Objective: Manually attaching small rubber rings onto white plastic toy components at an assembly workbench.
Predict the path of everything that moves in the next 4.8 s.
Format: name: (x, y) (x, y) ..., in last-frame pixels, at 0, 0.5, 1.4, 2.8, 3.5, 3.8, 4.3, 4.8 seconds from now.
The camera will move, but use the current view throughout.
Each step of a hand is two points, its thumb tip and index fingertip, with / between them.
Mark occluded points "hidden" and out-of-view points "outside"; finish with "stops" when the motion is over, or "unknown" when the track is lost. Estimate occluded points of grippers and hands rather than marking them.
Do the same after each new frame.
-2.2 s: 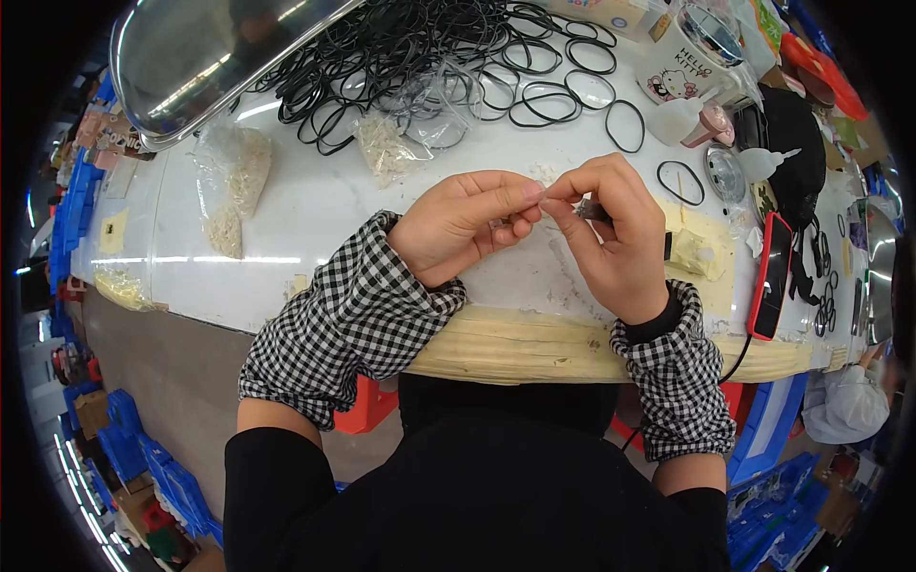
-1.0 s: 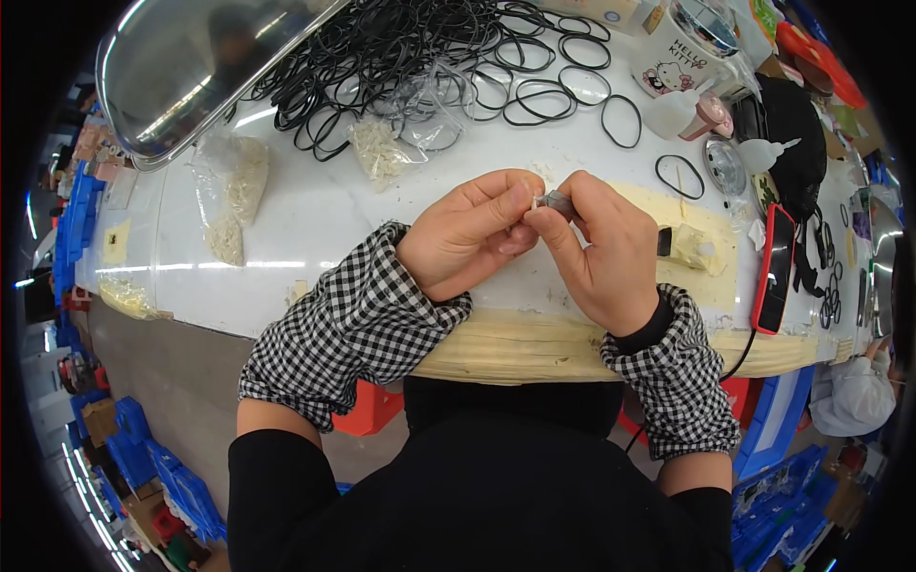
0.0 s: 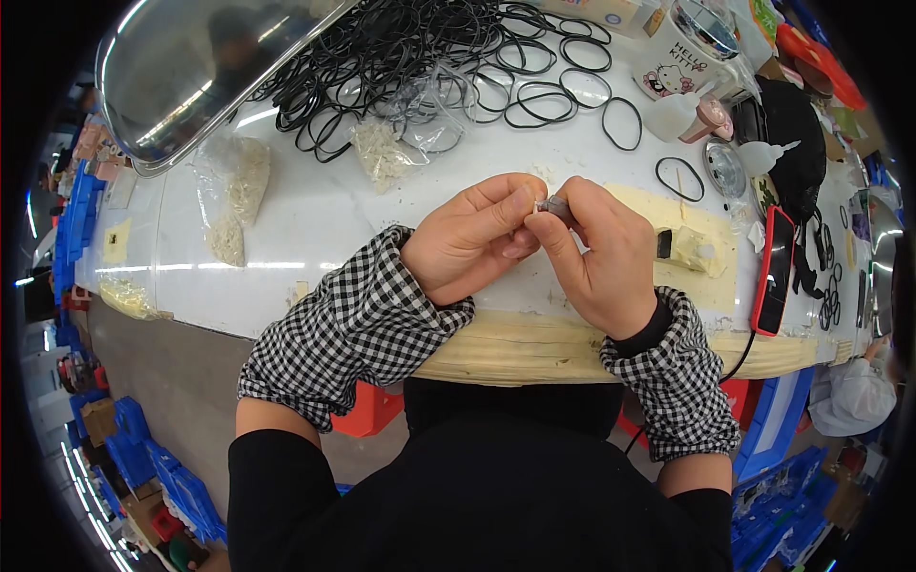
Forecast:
small gray metal craft knife: (557, 207) (558, 209) (557, 212) (583, 203) (557, 201) stops
handful of tiny white plastic parts: (535, 204) (538, 207) (539, 208) (535, 194) (529, 193) (531, 194) (531, 196) (457, 178)
left hand: (518, 181)/(540, 208) (519, 181)/(540, 206) (522, 187)/(542, 214) (524, 180)/(557, 206) (515, 177)/(550, 205) (519, 179)/(547, 206) (517, 181)/(549, 197) (463, 138)/(471, 140)
right hand: (527, 218)/(563, 220) (529, 220)/(570, 221) (528, 227)/(568, 227) (535, 207)/(557, 201) (527, 212)/(572, 212) (527, 210)/(572, 210) (530, 207)/(574, 216) (542, 217)/(558, 209)

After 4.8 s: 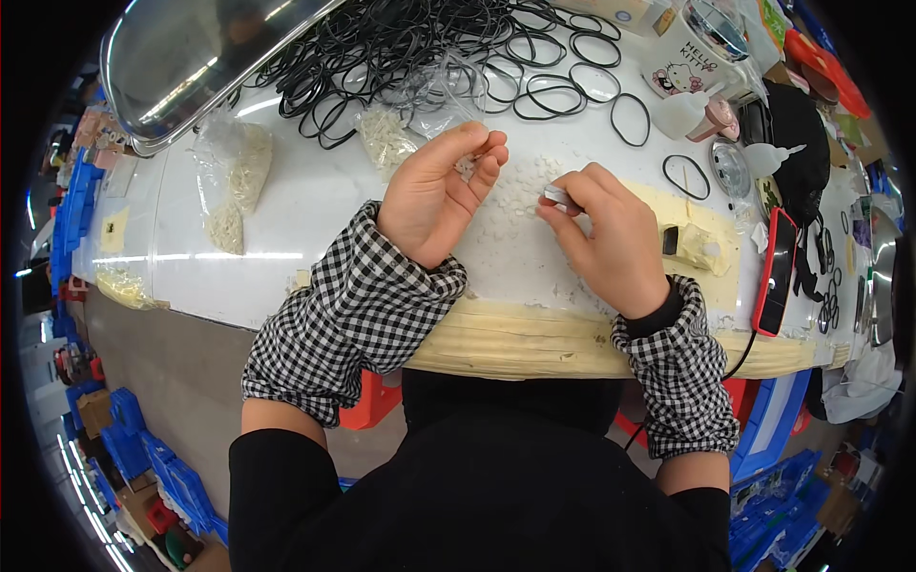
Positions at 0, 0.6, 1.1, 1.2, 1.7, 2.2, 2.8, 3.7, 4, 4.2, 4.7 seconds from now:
small gray metal craft knife: (561, 197) (542, 204) (588, 187) (597, 180) (584, 180) (567, 191) (569, 196) (572, 203) (546, 212) (573, 187) (599, 205)
handful of tiny white plastic parts: (465, 167) (465, 172) (512, 214) (512, 209) (534, 191) (545, 189) (546, 195) (486, 178) (477, 177) (492, 193) (514, 211)
left hand: (473, 127)/(481, 129) (476, 131)/(484, 138) (528, 173)/(550, 192) (528, 167)/(547, 184) (526, 164)/(546, 185) (532, 173)/(554, 198) (530, 174)/(550, 196) (498, 154)/(505, 154) (482, 148)/(495, 142) (509, 156)/(527, 163) (529, 170)/(545, 187)
right hand: (550, 209)/(566, 201) (541, 212)/(558, 199) (551, 187)/(570, 178) (552, 189)/(572, 178) (547, 198)/(576, 193) (542, 202)/(576, 206) (536, 208)/(581, 210) (566, 219)/(577, 208) (549, 222)/(559, 209) (561, 196)/(574, 187) (565, 197)/(560, 176)

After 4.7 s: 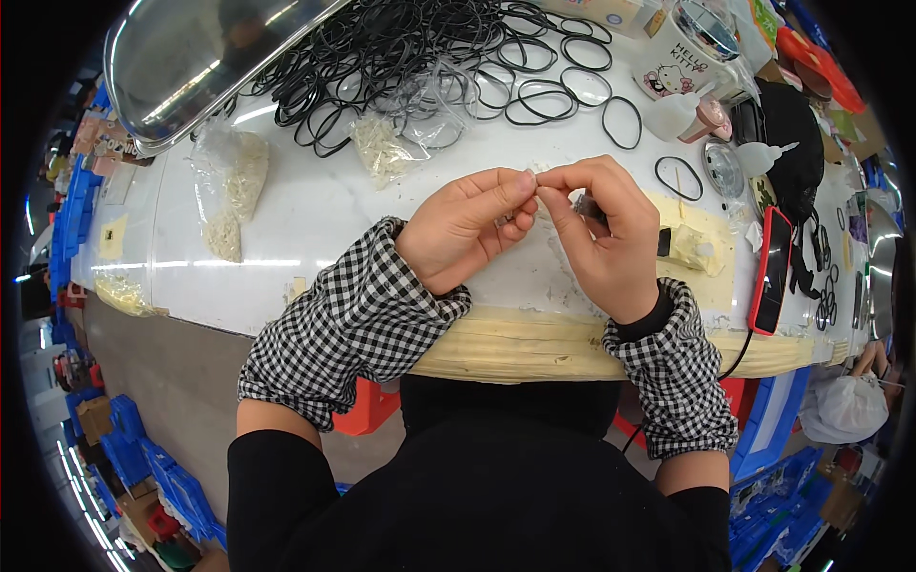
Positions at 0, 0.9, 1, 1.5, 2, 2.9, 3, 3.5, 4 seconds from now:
small gray metal craft knife: (590, 209) (566, 185) (562, 188) (558, 195) (558, 196) (560, 201) (560, 201) (599, 172) (549, 213)
handful of tiny white plastic parts: (507, 216) (525, 192) (529, 190) (533, 192) (533, 194) (534, 198) (534, 198) (488, 194) (478, 195)
left hand: (520, 175)/(536, 192) (516, 170)/(541, 188) (519, 173)/(539, 198) (519, 178)/(545, 203) (519, 181)/(537, 207) (522, 185)/(541, 214) (522, 185)/(538, 214) (497, 157)/(511, 164) (493, 156)/(504, 157)
right hand: (556, 202)/(551, 181) (539, 198)/(561, 190) (533, 201)/(566, 195) (529, 205)/(572, 206) (529, 206)/(573, 207) (531, 209)/(575, 210) (530, 207)/(575, 211) (567, 188)/(597, 190) (554, 222)/(565, 210)

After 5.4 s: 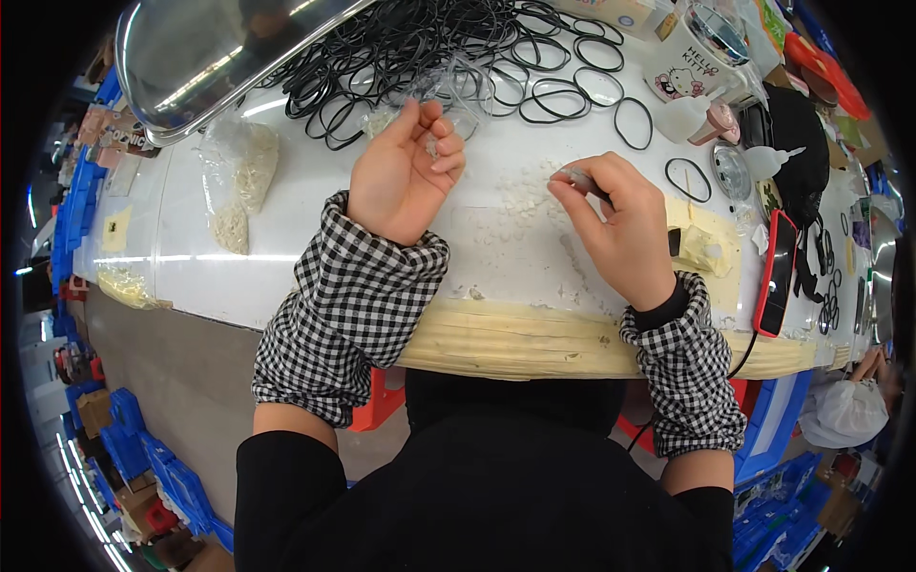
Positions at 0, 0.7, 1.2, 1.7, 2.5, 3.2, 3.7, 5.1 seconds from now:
small gray metal craft knife: (584, 182) (514, 130) (612, 168) (608, 198) (564, 192) (561, 190) (560, 192) (566, 197)
handful of tiny white plastic parts: (432, 146) (416, 135) (504, 205) (517, 213) (541, 189) (541, 190) stops
left hand: (408, 99)/(437, 112) (400, 90)/(423, 96) (526, 159)/(543, 176) (525, 164)/(548, 189) (519, 161)/(550, 190) (525, 171)/(546, 185) (522, 171)/(546, 182) (525, 168)/(541, 194)
right hand: (562, 185)/(575, 180) (492, 147)/(506, 142) (555, 173)/(555, 161) (551, 190)/(561, 179) (534, 203)/(573, 207) (534, 206)/(567, 208) (532, 206)/(567, 207) (534, 209)/(579, 211)

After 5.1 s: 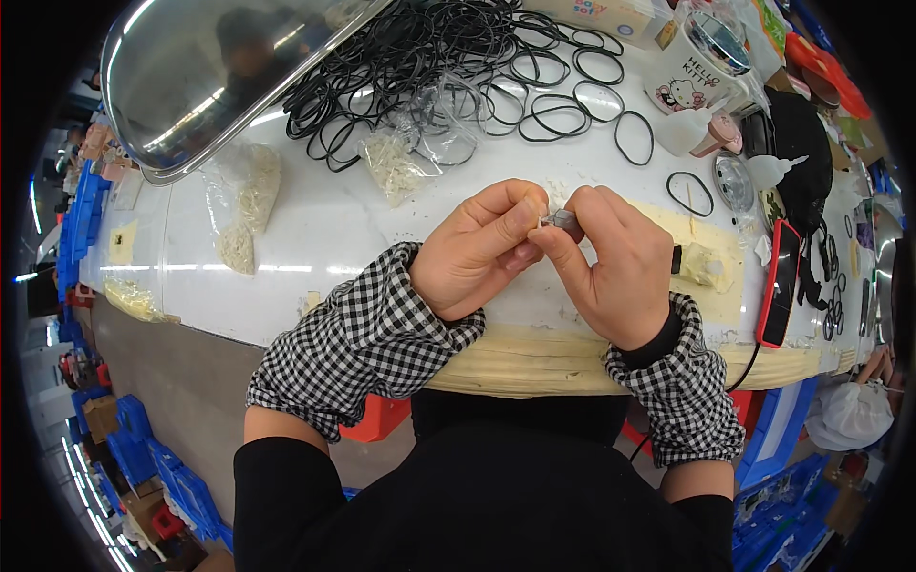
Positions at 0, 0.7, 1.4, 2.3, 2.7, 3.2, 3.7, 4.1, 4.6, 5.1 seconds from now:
small gray metal craft knife: (563, 220) (538, 234) (560, 203) (597, 206) (610, 206) (613, 216) (587, 231) (585, 222) (559, 211) (555, 215)
handful of tiny white plastic parts: (540, 220) (463, 185) (470, 193) (487, 217) (505, 233) (542, 194) (537, 187) (534, 195) (537, 208) (538, 213)
left hand: (521, 193)/(537, 218) (462, 153)/(475, 144) (479, 156)/(495, 155) (510, 178)/(527, 186) (526, 193)/(548, 206) (529, 193)/(543, 205) (521, 186)/(537, 196) (518, 181)/(545, 194) (517, 189)/(538, 207) (520, 194)/(535, 214)
right hand: (530, 233)/(576, 233) (534, 248)/(543, 234) (557, 214)/(568, 205) (557, 206)/(559, 198) (558, 202)/(555, 191) (560, 203)/(554, 185) (563, 215)/(554, 183) (552, 215)/(555, 190) (533, 222)/(574, 222) (534, 225)/(570, 228)

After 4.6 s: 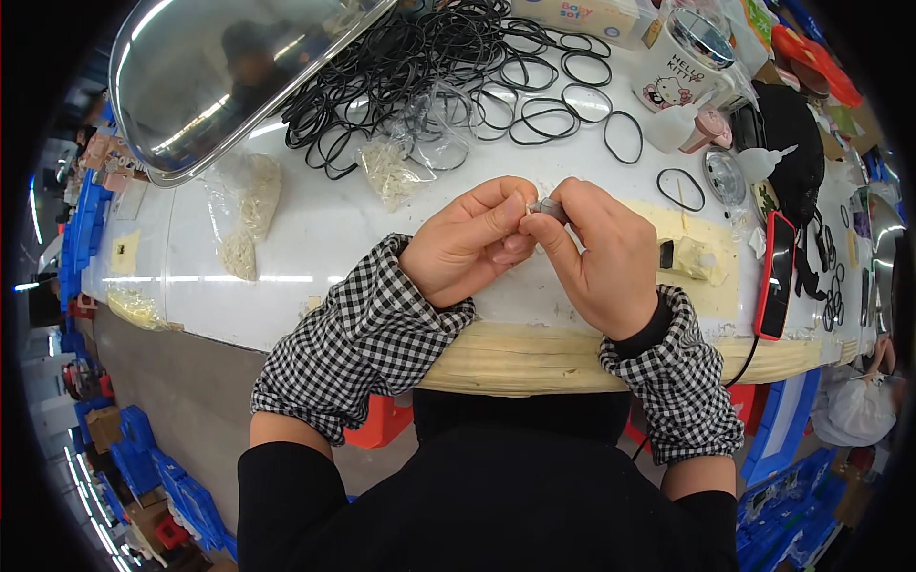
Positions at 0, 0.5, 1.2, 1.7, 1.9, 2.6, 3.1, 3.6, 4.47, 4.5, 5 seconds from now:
small gray metal craft knife: (550, 209) (546, 213) (636, 157) (571, 187) (574, 179) (575, 211) (571, 199) (550, 208) (549, 214) stops
handful of tiny white plastic parts: (528, 207) (529, 211) (492, 214) (489, 212) (492, 218) (542, 202) (528, 208) (528, 208) (527, 212) stops
left hand: (508, 189)/(529, 206) (511, 193)/(527, 212) (495, 184)/(511, 183) (497, 183)/(507, 178) (508, 184)/(521, 182) (529, 198)/(539, 206) (514, 192)/(529, 212) (514, 196)/(524, 213) (513, 202)/(526, 219) stops
right hand: (525, 221)/(565, 220) (526, 223)/(561, 226) (621, 157)/(636, 158) (600, 184)/(604, 188) (599, 185)/(603, 178) (554, 212)/(564, 204) (532, 217)/(559, 205) (527, 220)/(570, 219) unknown

